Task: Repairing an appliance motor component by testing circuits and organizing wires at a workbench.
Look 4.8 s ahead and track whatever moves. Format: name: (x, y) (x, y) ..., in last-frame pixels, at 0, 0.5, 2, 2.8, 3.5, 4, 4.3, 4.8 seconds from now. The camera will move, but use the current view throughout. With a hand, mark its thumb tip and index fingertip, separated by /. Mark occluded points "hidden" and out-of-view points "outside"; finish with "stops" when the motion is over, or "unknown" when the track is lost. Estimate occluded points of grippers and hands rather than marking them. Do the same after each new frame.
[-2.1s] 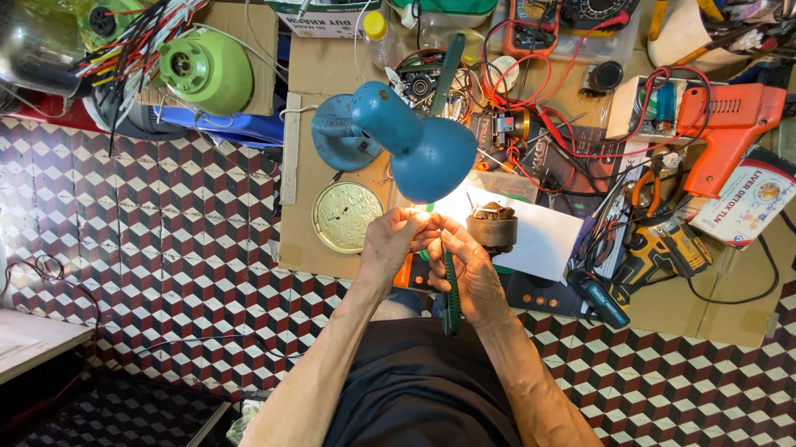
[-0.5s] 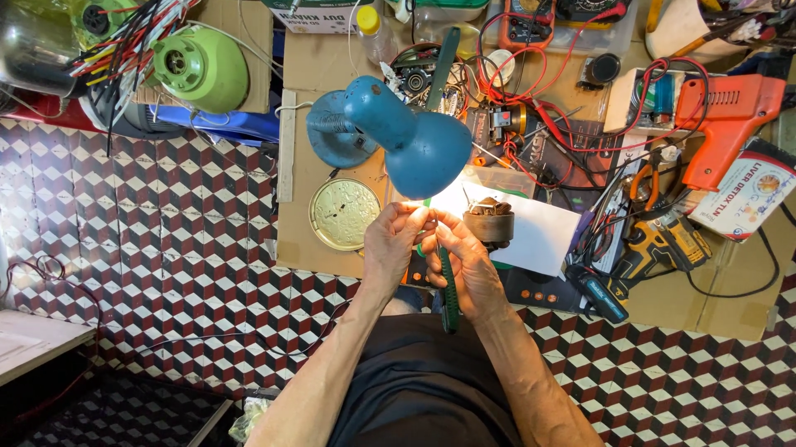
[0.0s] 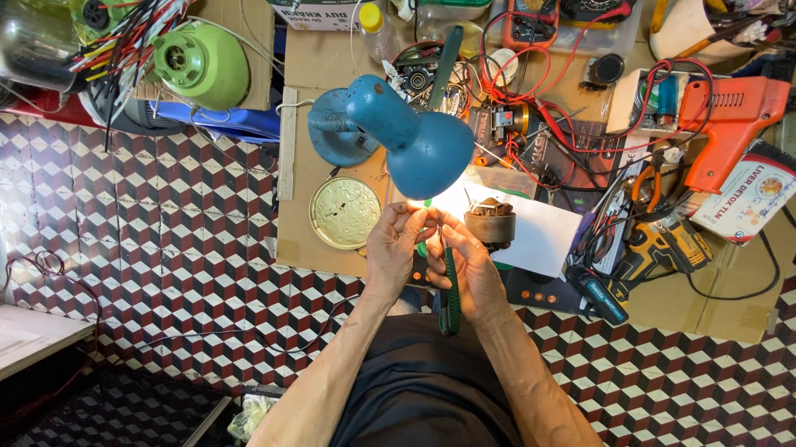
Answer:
thin green wire: (425, 223) (425, 225) (428, 223) (427, 223) (425, 243) (423, 244) (423, 243) (424, 228)
left hand: (420, 214)/(422, 210) (420, 213)/(420, 209) (417, 214)/(423, 213) (418, 214)/(424, 211) (422, 212)/(421, 208) (421, 214)/(420, 208) (420, 215)/(419, 209) (418, 217)/(408, 203)

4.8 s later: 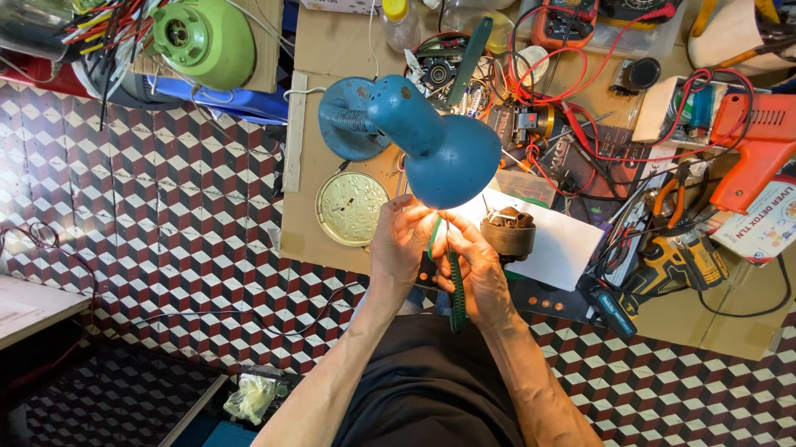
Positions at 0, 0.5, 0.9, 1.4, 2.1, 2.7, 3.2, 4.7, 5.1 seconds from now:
left hand: (428, 221)/(418, 205) (424, 238)/(421, 220) (428, 228)/(423, 223) (432, 222)/(428, 219) (435, 219)/(437, 222) (434, 222)/(433, 225) (435, 222)/(434, 223) (412, 216)/(424, 225) (428, 228)/(427, 211)

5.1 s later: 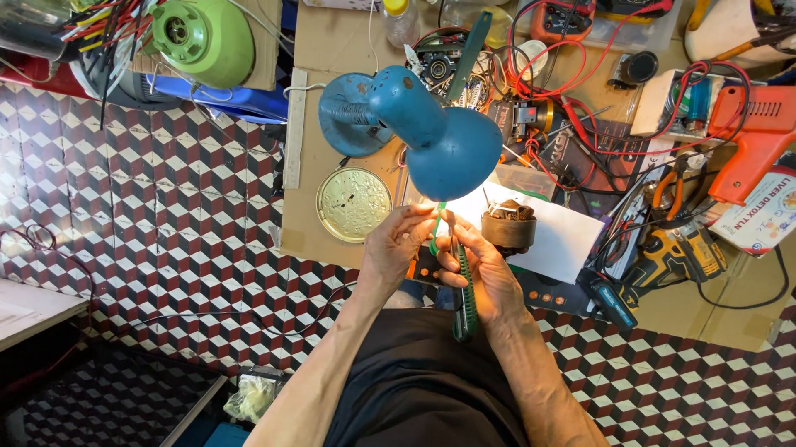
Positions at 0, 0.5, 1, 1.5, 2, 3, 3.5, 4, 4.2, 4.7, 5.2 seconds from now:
left hand: (428, 225)/(427, 208) (430, 216)/(430, 218) (431, 217)/(435, 221) (429, 216)/(435, 220) (429, 214)/(435, 223) (425, 211)/(434, 221) (425, 214)/(432, 223) (440, 219)/(443, 212) stops
right hand: (464, 229)/(444, 213) (459, 230)/(441, 216) (461, 233)/(440, 217) (457, 233)/(439, 217) (459, 234)/(440, 220) (452, 242)/(438, 216) (451, 243)/(439, 218) (468, 232)/(448, 212) stops

